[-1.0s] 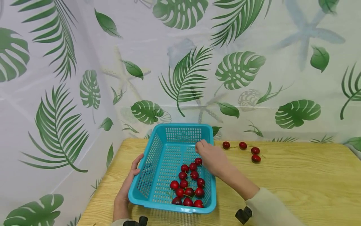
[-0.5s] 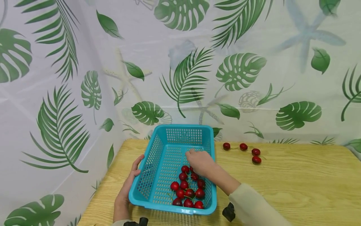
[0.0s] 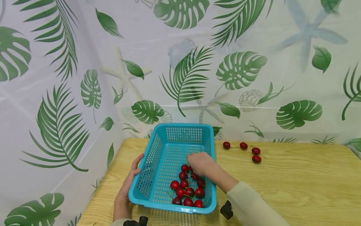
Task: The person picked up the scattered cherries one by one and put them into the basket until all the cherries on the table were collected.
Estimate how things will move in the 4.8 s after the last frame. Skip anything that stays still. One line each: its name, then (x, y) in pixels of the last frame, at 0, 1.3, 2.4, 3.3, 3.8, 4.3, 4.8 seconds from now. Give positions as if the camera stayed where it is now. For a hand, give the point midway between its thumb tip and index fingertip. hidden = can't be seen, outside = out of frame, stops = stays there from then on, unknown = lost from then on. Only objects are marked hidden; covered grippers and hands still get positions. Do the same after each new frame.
red cherry: (227, 146) (227, 146) (227, 147) (198, 137) (193, 154) hidden hidden
right hand: (196, 160) (237, 147) (237, 153) (211, 143) (207, 156) (206, 166) (202, 170)

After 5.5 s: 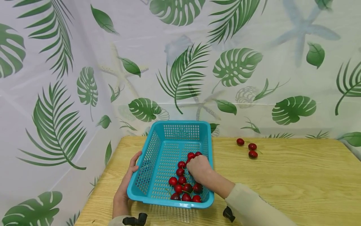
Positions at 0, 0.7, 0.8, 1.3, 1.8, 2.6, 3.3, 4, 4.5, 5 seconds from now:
right hand: (200, 168) (199, 167) (198, 166) (203, 145) (257, 146) (263, 159) (261, 152) (259, 154) (260, 159) (259, 161)

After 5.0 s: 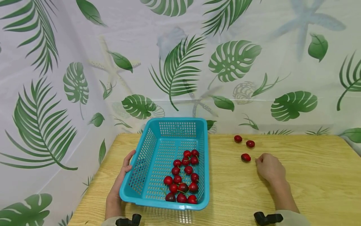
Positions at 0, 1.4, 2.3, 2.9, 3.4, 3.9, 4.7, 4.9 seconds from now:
red cherry: (246, 158) (214, 149) (178, 163) (171, 178) stops
right hand: (257, 159) (228, 148) (191, 157) (186, 167) (188, 175) (186, 168) (185, 175) (185, 177)

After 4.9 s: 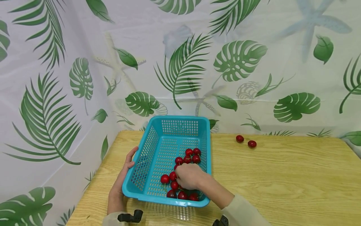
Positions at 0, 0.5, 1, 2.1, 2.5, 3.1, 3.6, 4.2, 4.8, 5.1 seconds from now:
red cherry: (252, 144) (252, 144) (252, 144) (252, 144) (252, 144) (252, 144) (252, 145) (245, 147) (242, 145) (232, 135)
right hand: (186, 175) (185, 175) (184, 173) (214, 134) (253, 131) (260, 140) (253, 141) (247, 147) (247, 146) (239, 138)

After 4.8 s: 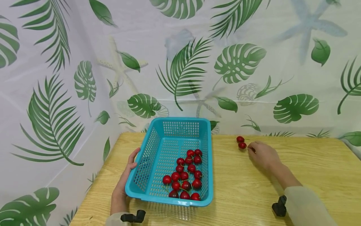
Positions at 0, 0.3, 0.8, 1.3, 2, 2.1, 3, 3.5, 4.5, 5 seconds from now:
red cherry: (243, 146) (232, 135) (198, 131) (191, 140) hidden hidden hidden (196, 146) stops
right hand: (248, 146) (239, 139) (208, 133) (200, 141) (201, 145) (201, 146) (195, 129) (224, 123) (249, 138) (247, 139)

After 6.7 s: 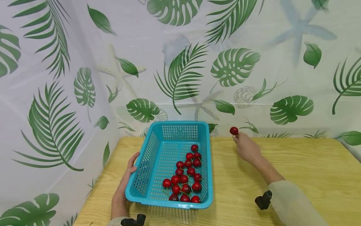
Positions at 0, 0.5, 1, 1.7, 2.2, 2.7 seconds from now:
red cherry: (234, 131) (170, 149) (169, 157) (168, 168) (164, 175) (165, 172)
right hand: (235, 140) (184, 154) (178, 161) (176, 167) (177, 170) unknown

